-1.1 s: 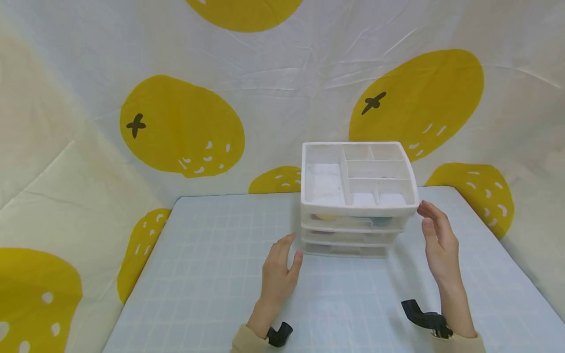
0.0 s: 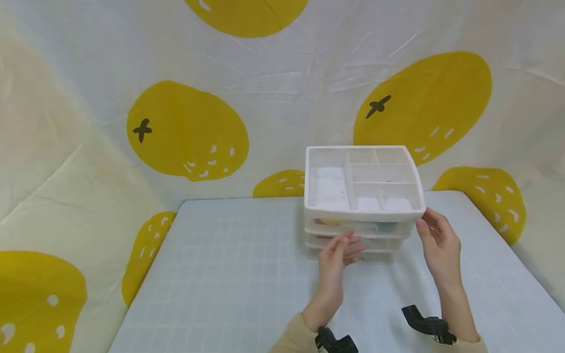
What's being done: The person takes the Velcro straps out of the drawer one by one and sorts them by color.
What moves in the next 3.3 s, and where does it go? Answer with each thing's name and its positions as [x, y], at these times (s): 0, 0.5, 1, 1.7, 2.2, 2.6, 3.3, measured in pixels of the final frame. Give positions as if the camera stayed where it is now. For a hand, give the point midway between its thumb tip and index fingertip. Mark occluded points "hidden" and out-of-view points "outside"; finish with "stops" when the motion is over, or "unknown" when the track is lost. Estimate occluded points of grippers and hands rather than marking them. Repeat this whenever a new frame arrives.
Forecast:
clear plastic drawer: [359, 227] [359, 225] [360, 226] [361, 228] [363, 231] [364, 235] [367, 240]
left hand: [352, 237] [360, 232] [360, 231] [360, 232] [361, 240] [362, 246] [362, 260]

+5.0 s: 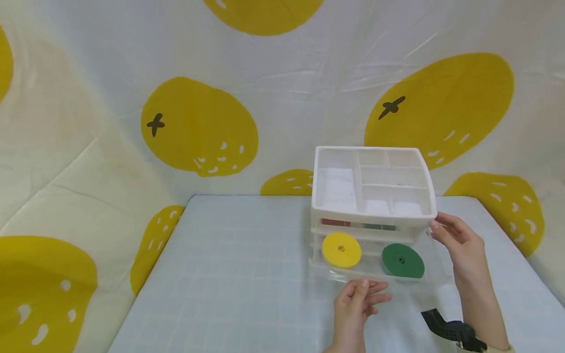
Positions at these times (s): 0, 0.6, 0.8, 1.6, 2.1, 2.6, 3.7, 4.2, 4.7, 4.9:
yellow Velcro strap roll: [341, 250] [341, 250] [341, 250] [341, 250] [341, 250] [343, 254] [345, 250] [341, 240] [324, 230] [314, 225]
left hand: [372, 283] [374, 289] [373, 301] [350, 256] [348, 254] [348, 261] [350, 258] [347, 247] [331, 238] [319, 233]

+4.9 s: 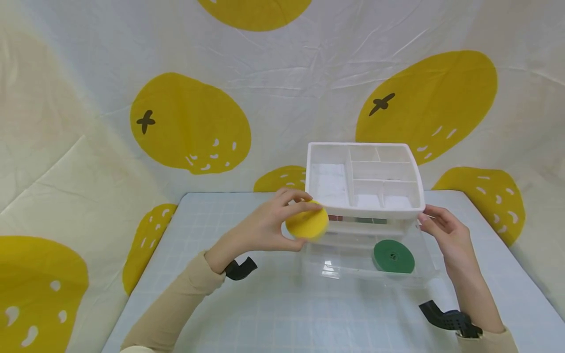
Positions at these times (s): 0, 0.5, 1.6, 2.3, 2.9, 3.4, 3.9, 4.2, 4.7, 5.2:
yellow Velcro strap roll: [307, 221] [284, 215] [278, 212] [284, 218] stops
left hand: [313, 228] [289, 221] [284, 215] [289, 220] [289, 220] [285, 220] [283, 221] [286, 220] [294, 217] [326, 225]

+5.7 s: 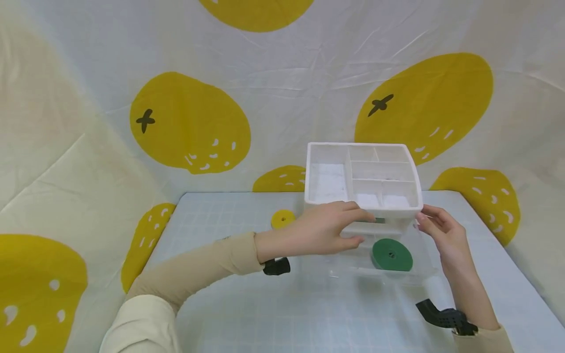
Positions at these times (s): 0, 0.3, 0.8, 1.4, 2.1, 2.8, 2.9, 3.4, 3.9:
green Velcro strap roll: [391, 255] [391, 255] [391, 255] [394, 259] [393, 256] [388, 239] [385, 236] [358, 229] [319, 220]
left hand: [369, 233] [392, 237] [399, 259] [399, 268] [399, 264] [396, 244] [392, 242] [365, 237] [326, 226]

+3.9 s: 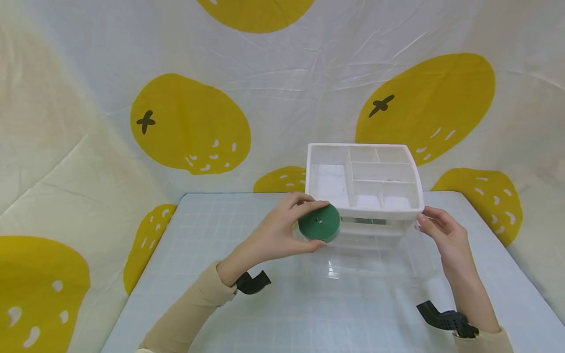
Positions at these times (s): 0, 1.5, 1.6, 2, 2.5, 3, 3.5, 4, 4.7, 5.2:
clear plastic drawer: [369, 255] [369, 255] [369, 255] [369, 255] [369, 255] [369, 255] [369, 255] [369, 255] [368, 255] [365, 243]
green Velcro strap roll: [319, 222] [281, 243] [281, 244] [283, 248] stops
left hand: [326, 228] [284, 246] [285, 247] [286, 250] [286, 251] [288, 260] [329, 296] [360, 293] [368, 279] [366, 265]

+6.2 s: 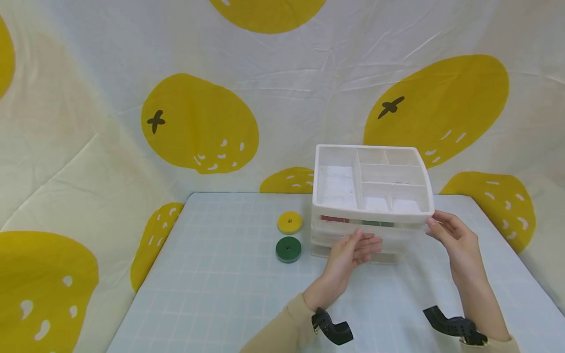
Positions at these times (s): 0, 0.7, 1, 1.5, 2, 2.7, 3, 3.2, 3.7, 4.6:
clear plastic drawer: hidden [366, 242] [366, 242] [362, 241] [362, 242] [363, 247] [363, 253] [364, 258] [364, 264] [365, 264]
left hand: [370, 233] [371, 230] [373, 245] [362, 245] [361, 243] [367, 261] [369, 271] [370, 279] [370, 290] [357, 294]

